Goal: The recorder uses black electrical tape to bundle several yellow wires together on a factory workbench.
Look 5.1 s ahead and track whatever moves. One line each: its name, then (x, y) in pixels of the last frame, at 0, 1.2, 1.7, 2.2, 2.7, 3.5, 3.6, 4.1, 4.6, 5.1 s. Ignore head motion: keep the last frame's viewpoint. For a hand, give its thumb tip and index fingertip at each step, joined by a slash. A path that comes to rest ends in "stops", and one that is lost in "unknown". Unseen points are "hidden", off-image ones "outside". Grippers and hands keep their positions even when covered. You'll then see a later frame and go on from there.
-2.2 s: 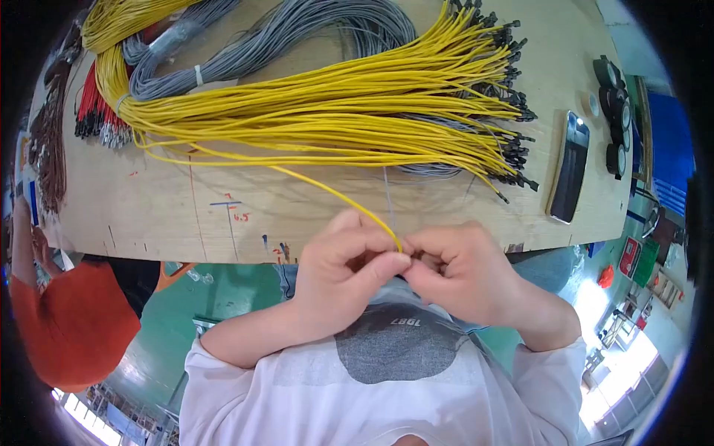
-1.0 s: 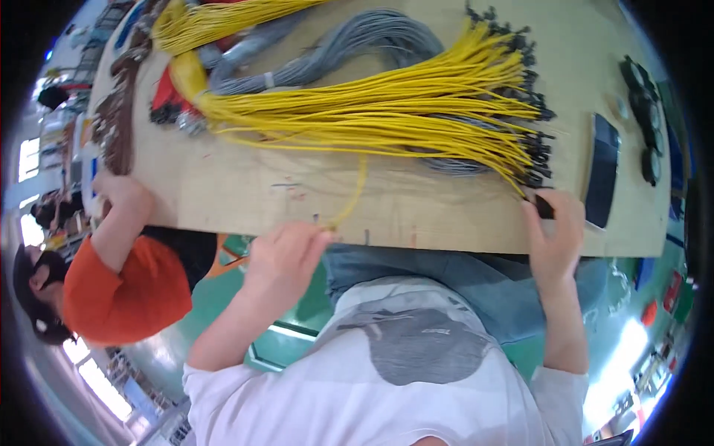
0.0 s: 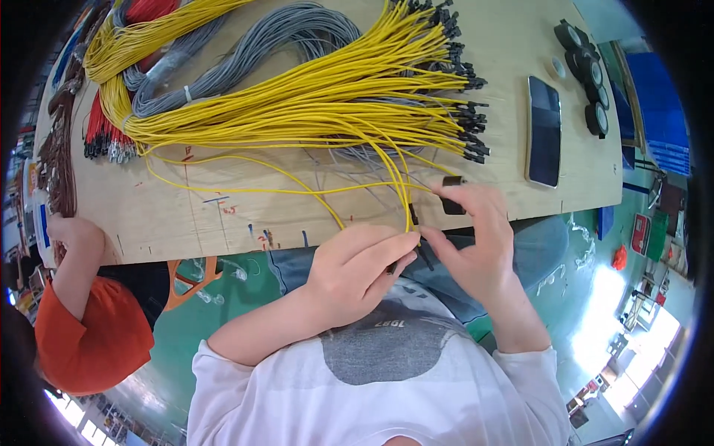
nearly empty black tape roll: (453, 195) (491, 178) (467, 202) (359, 196) (346, 202) (359, 197) (353, 202) (357, 204) (360, 256) (333, 243)
yellow and gray wire pair: (363, 186) (366, 208) (343, 191) (292, 184) (294, 171) (313, 182) (318, 178) (319, 183) (328, 181) (294, 191)
left hand: (407, 257)/(416, 238) (339, 212)/(336, 205) (409, 223)/(432, 194) (312, 236)/(319, 214) (287, 232)/(315, 195) (303, 253)/(310, 200) (310, 262)/(312, 211) (335, 234)/(333, 224) (336, 232)/(343, 235) (327, 245)/(319, 236)
right hand: (431, 231)/(445, 193) (455, 197)/(482, 174) (436, 233)/(468, 186) (352, 224)/(349, 207) (358, 227)/(343, 225) (365, 223)/(354, 213) (361, 225)/(347, 218) (368, 237)/(353, 223) (361, 243)/(350, 226) (347, 233)/(336, 214)

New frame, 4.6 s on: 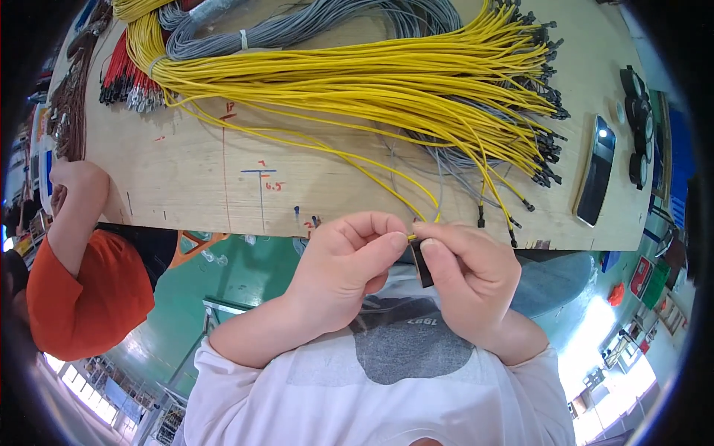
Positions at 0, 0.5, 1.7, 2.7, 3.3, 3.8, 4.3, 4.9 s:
nearly empty black tape roll: (423, 265) (397, 245) (439, 279) (456, 318) (505, 240) (509, 237) (437, 202) (441, 208)
yellow and gray wire pair: (385, 167) (339, 172) (391, 177) (383, 220) (359, 213) (298, 180) stops
yellow and gray wire pair: hidden hidden hidden hidden (472, 181) (455, 193) (403, 232) (406, 237)
left hand: (403, 235)/(406, 237) (391, 248)/(381, 235) (416, 247)/(436, 244) (416, 300)/(385, 301) (323, 275)/(318, 270) (443, 275)/(453, 254) (344, 194)/(401, 181) (395, 245)/(400, 184)
right hand: (425, 251)/(419, 231) (413, 237)/(407, 215) (452, 294)/(468, 250) (439, 308)/(441, 311) (496, 243)/(511, 230) (478, 278)/(513, 250) (435, 244)/(425, 228) (442, 252)/(435, 235)

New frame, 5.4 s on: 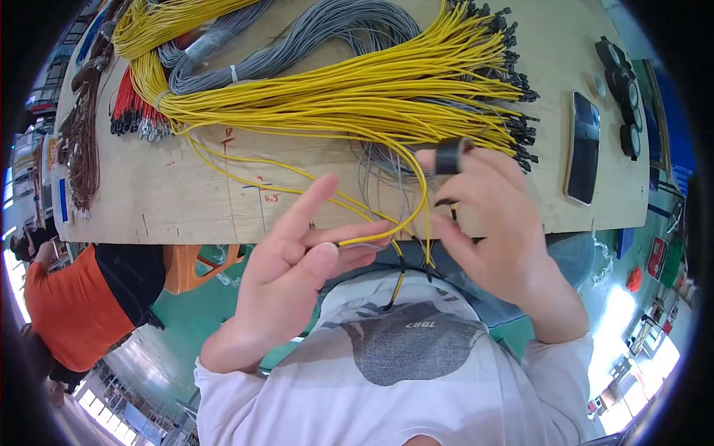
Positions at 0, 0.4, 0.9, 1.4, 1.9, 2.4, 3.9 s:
nearly empty black tape roll: (450, 156) (384, 204) (382, 219) (382, 214) (376, 218) (379, 220) (380, 215)
yellow and gray wire pair: (422, 201) (360, 243) (356, 256) (364, 255) (364, 259) (372, 245) (371, 253)
left hand: (338, 246)/(333, 179) (323, 253)/(323, 184) (309, 263)/(326, 197) (325, 266)/(331, 199) (328, 266)/(339, 203) (321, 250)/(353, 205) (347, 271)/(356, 221)
right hand: (444, 223)/(447, 202) (392, 249)/(390, 239) (405, 253)/(399, 230) (406, 245)/(399, 233) (388, 267)/(394, 238) (404, 252)/(400, 227) (410, 248)/(399, 239)

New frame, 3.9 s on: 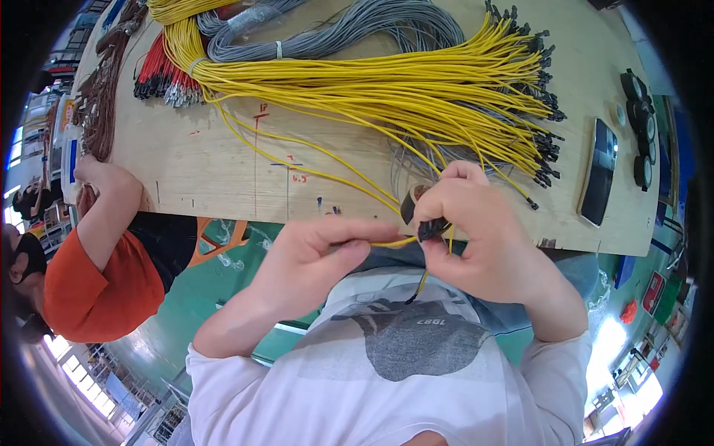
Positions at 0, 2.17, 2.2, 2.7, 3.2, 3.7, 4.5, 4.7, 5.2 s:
yellow and gray wire pair: (393, 243) (377, 237) (376, 230) (414, 185) (431, 197) (429, 200) (377, 172) (408, 172) (403, 214)
left hand: (373, 256)/(387, 208) (363, 251)/(350, 249) (358, 247)/(342, 244) (359, 257)/(354, 237) (391, 263)/(396, 254) (419, 258)/(410, 269) (324, 226)/(328, 222) (360, 229)/(365, 239) (416, 288)/(414, 269)
right hand: (435, 241)/(428, 230) (364, 191)/(368, 179) (367, 178)/(366, 167) (379, 257)/(379, 245) (411, 274)/(413, 274) (425, 274)/(426, 280) (636, 250)/(650, 242) (645, 181)/(654, 172) (659, 174)/(655, 167)

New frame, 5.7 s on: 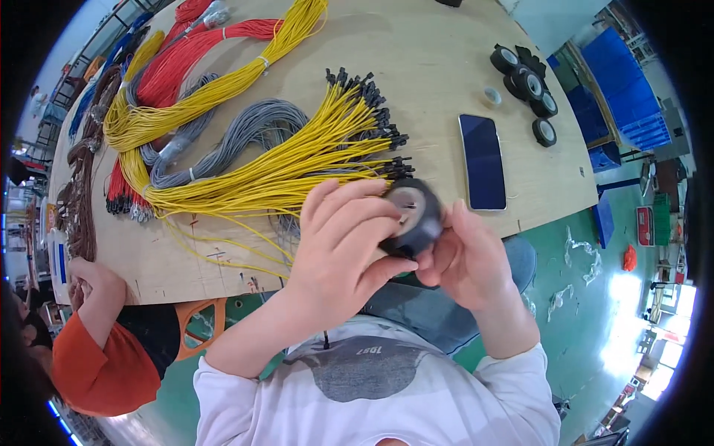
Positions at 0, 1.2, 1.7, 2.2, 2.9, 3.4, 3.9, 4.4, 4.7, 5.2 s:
full black tape roll: (409, 217) (369, 287) (299, 284) (231, 277) (361, 249) (430, 277) (421, 296) (416, 290) (413, 282) (404, 303)
yellow and gray wire pair: (329, 240) (329, 240) (329, 240) (329, 240) (329, 240) (329, 240) (329, 240) (307, 254) (297, 256) (330, 242)
left hand: (403, 266)/(396, 226) (392, 286)/(398, 276) (394, 327)/(386, 327) (198, 274)/(209, 281) (334, 308)/(351, 241) (291, 306)/(283, 288) (354, 295)/(341, 297) (297, 328)/(309, 307) (264, 327)/(273, 316) (317, 309)/(324, 306)
right hand: (465, 203)/(426, 222) (411, 280)/(420, 274) (426, 287)/(448, 308) (487, 105)/(494, 106) (369, 287)/(370, 233) (426, 269)/(420, 261) (420, 282)/(413, 274) (415, 277)/(407, 271) (411, 268)/(404, 262) (402, 294)/(393, 288)

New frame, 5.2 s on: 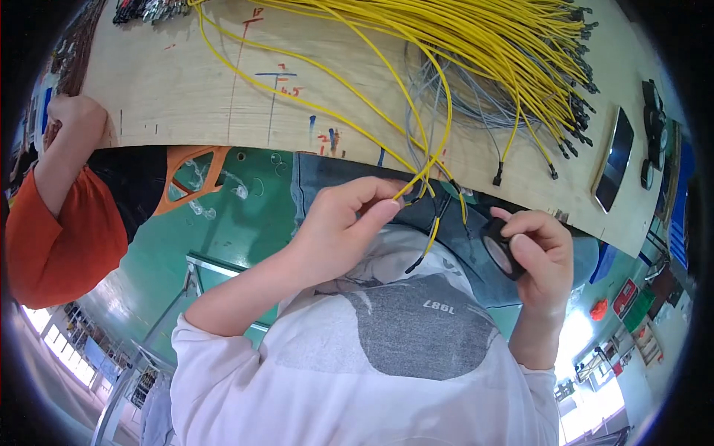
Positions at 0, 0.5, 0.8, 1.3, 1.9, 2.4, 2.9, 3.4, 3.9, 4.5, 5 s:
full black tape roll: (503, 249) (412, 262) (401, 236) (415, 244) (419, 249) (415, 248) (363, 228) (326, 120) (335, 96) (432, 289) hidden
yellow and gray wire pair: (407, 98) (411, 125) (391, 96) (412, 111) (420, 124) (419, 126) (413, 88) (394, 45) (395, 39) (448, 113) (457, 136)
yellow and gray wire pair: (447, 128) (451, 146) (440, 93) (449, 133) (451, 141) (456, 136) (467, 99) (458, 40) (460, 19) (548, 102) (526, 147)
left hand: (393, 207)/(400, 205) (389, 241)/(400, 233) (388, 238)/(389, 230) (376, 235)/(385, 227) (392, 241)/(402, 236) (398, 239)/(399, 235) (343, 220)/(335, 219) (318, 151)/(323, 126) (318, 155)/(313, 124) (417, 262)/(457, 219) (474, 226)/(479, 217)
right hand: (516, 241)/(510, 230) (426, 275)/(406, 255) (450, 237)/(389, 185) (427, 248)/(406, 224) (428, 259)/(417, 204) (419, 257)/(414, 213) (395, 222)/(370, 195) (368, 165)/(376, 155) (366, 136)/(362, 121) (469, 313)/(468, 224) (483, 236)/(470, 210)

